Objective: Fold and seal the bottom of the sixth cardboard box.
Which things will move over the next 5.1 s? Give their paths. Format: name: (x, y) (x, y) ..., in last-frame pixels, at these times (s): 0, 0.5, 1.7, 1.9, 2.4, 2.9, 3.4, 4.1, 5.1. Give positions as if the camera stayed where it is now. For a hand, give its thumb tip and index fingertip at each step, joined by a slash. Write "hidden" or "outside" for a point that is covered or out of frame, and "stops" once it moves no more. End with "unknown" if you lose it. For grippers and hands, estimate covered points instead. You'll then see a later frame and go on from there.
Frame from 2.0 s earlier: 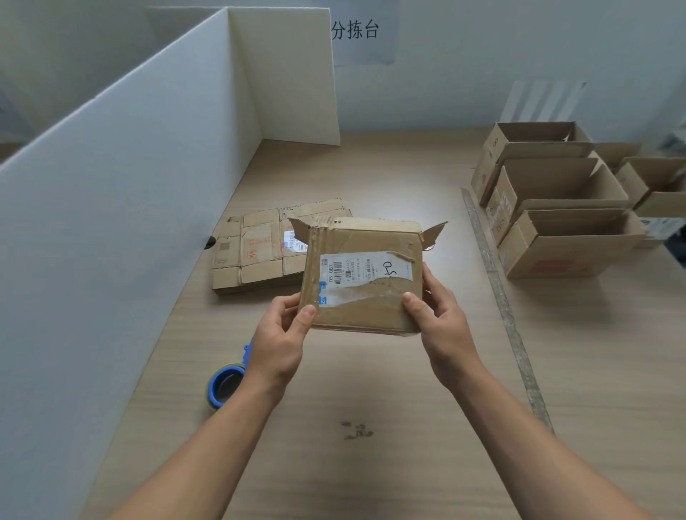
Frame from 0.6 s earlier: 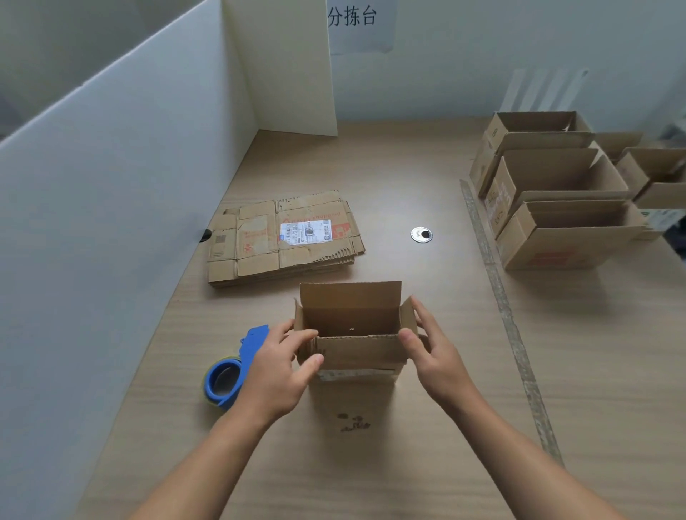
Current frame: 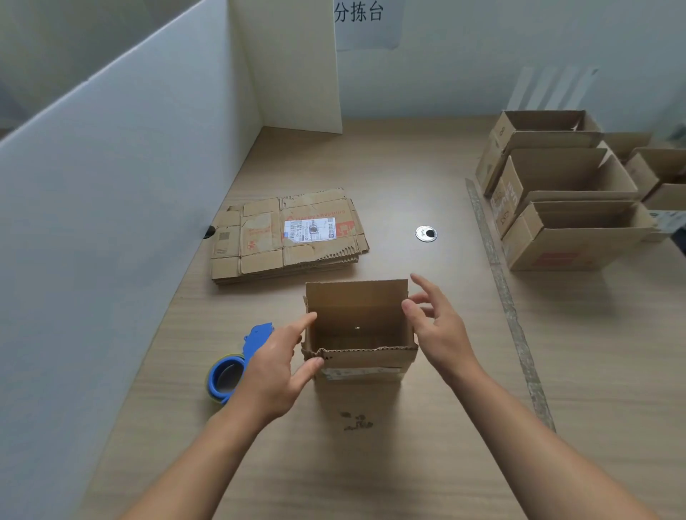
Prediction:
small cardboard box with torn white label: (359, 332) (359, 340) (349, 332) (354, 322) (408, 314) (555, 367) outside outside (664, 229)
left hand: (319, 359)/(312, 314) (320, 355)/(307, 304) (306, 379)/(293, 348) (302, 378)/(288, 342) (347, 368)/(339, 333) (459, 375)/(457, 337) (663, 279)/(648, 265) (659, 236)/(632, 222) (631, 249)/(626, 230)
right hand: (407, 299)/(410, 274) (399, 295)/(396, 303) (380, 369)/(394, 300) (387, 347)/(409, 292) (455, 317)/(474, 286) (635, 378)/(664, 358) outside outside outside

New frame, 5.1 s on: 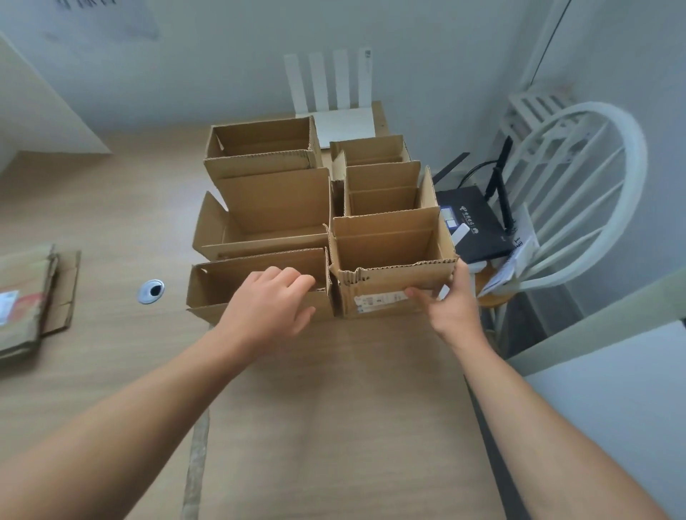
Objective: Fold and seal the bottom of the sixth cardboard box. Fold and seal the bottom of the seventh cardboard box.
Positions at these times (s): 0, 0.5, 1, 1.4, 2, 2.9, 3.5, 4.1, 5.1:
cardboard box with white label and red print: (21, 300) (21, 300) (21, 300) (21, 300) (21, 300) (35, 313) (22, 332) outside outside
left hand: (305, 316)/(302, 291) (275, 339)/(273, 312) outside/(16, 476) outside outside outside outside outside outside
right hand: (404, 287)/(436, 256) (421, 317)/(445, 310) outside/(134, 480) outside outside (9, 303)/(39, 295) outside/(1, 342) outside outside

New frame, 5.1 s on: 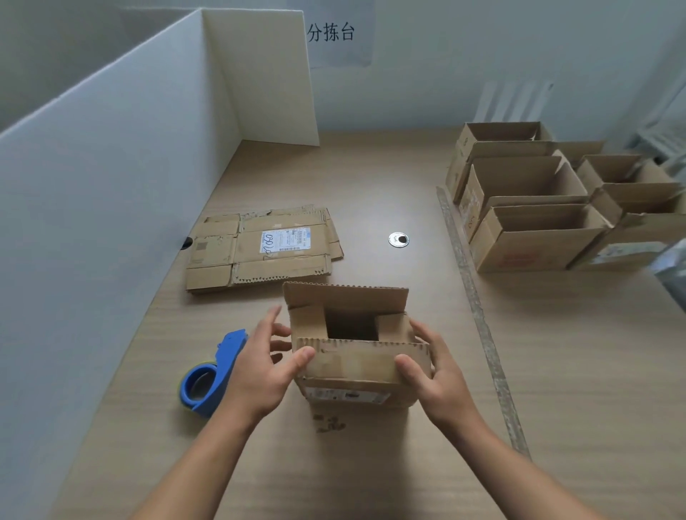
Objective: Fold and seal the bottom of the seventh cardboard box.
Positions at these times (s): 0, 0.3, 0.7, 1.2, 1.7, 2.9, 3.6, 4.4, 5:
cardboard box with white label and red print: (352, 346) (354, 343) (356, 340) (353, 336) (353, 354) (351, 352) (346, 350) (362, 357) (368, 355)
blue tape dispenser: (212, 375) (212, 375) (212, 375) (212, 375) (212, 375) (212, 375) (222, 364) (314, 338) (323, 338)
left hand: (313, 347)/(284, 301) (326, 324)/(303, 274) (321, 323)/(312, 305) (321, 321)/(311, 295) (329, 356)/(313, 326) (309, 347)/(302, 324) (234, 373)/(221, 339) (304, 359)/(328, 331) (302, 351)/(345, 346)
right hand: (394, 358)/(410, 319) (386, 346)/(419, 298) (392, 334)/(399, 302) (394, 310)/(398, 285) (394, 346)/(397, 319) (341, 357)/(347, 337) (339, 355)/(345, 336) (363, 335)/(359, 307) (365, 343)/(356, 333)

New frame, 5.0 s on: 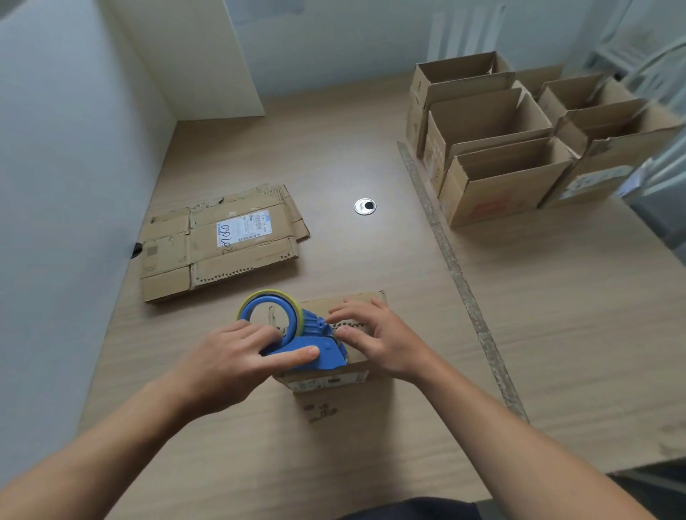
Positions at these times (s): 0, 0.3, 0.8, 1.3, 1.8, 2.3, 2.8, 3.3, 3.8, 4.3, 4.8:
cardboard box with white label and red print: (341, 345) (347, 348) (344, 351) (344, 351) (343, 354) (344, 356) (343, 364) stops
blue tape dispenser: (293, 333) (294, 334) (291, 331) (290, 330) (293, 335) (298, 335) (306, 335) (303, 343) (296, 334) (314, 339) (320, 334)
left hand: (271, 352)/(315, 340) (262, 345)/(319, 348) (262, 343)/(316, 343) (261, 343)/(313, 341) (264, 349)/(317, 342) (272, 351)/(321, 343) (289, 355)/(322, 324) (283, 364)/(318, 320) (292, 328)/(325, 290) (310, 329)/(346, 296) (319, 320)/(348, 292)
right hand: (337, 330)/(327, 322) (338, 322)/(325, 313) (344, 330)/(331, 319) (348, 329)/(330, 302) (337, 327)/(331, 327) (342, 324)/(342, 333) (358, 314)/(348, 324) (356, 323)/(354, 329) (372, 309)/(365, 316) (408, 315)/(405, 332) (410, 325)/(403, 335)

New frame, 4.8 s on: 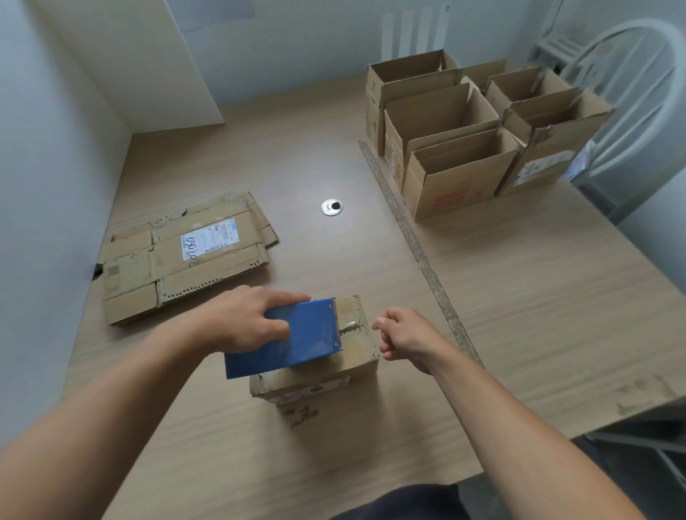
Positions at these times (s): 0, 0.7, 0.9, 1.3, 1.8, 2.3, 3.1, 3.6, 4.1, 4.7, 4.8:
cardboard box with white label and red print: (324, 362) (324, 362) (324, 362) (322, 362) (319, 361) (308, 345) (295, 343) (286, 345) (271, 348) stops
blue tape dispenser: (285, 337) (285, 336) (285, 336) (284, 335) (279, 335) (201, 350) (162, 364) (150, 375) (109, 375) (132, 376) (135, 375)
left hand: (286, 323)/(315, 293) (287, 324)/(316, 291) (287, 326)/(315, 291) (285, 325)/(316, 293) (276, 326)/(309, 296) (198, 345)/(242, 312) (156, 361)/(206, 335) (144, 375)/(191, 346) (105, 374)/(157, 338) (123, 374)/(172, 345) (128, 372)/(175, 345)
right hand: (381, 319)/(374, 330) (376, 318)/(376, 309) (380, 315)/(375, 315) (352, 350)/(360, 296) (345, 363)/(332, 307) (340, 356)/(323, 313) (338, 358)/(312, 322) (340, 358)/(304, 316) (306, 375)/(255, 324) (303, 375)/(258, 327) (300, 374)/(260, 330)

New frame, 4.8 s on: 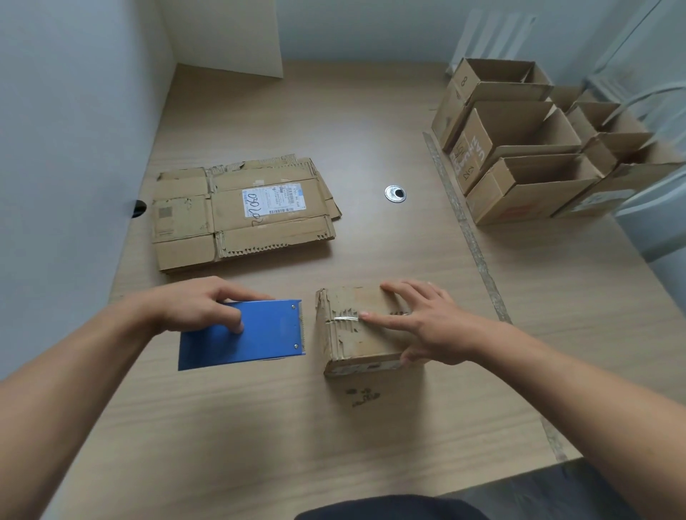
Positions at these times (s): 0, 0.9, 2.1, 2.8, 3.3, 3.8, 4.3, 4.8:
cardboard box with white label and red print: (371, 328) (366, 327) (381, 336) (349, 311) (351, 304) (361, 303) stops
blue tape dispenser: (242, 333) (222, 340) (251, 316) (245, 322) (258, 337) (273, 350) (305, 351) (297, 358)
left hand: (238, 329)/(281, 308) (216, 338)/(258, 321) (252, 303)/(265, 266) (236, 325)/(245, 274) (246, 366)/(256, 311) (253, 379)/(282, 329) (277, 369)/(311, 316) (276, 362)/(316, 308)
right hand: (394, 357)/(360, 308) (397, 357)/(358, 313) (317, 347)/(338, 300) (356, 361)/(321, 335) (352, 355)/(331, 317) (330, 309)/(318, 281) (359, 315)/(362, 327) (434, 324)/(431, 340)

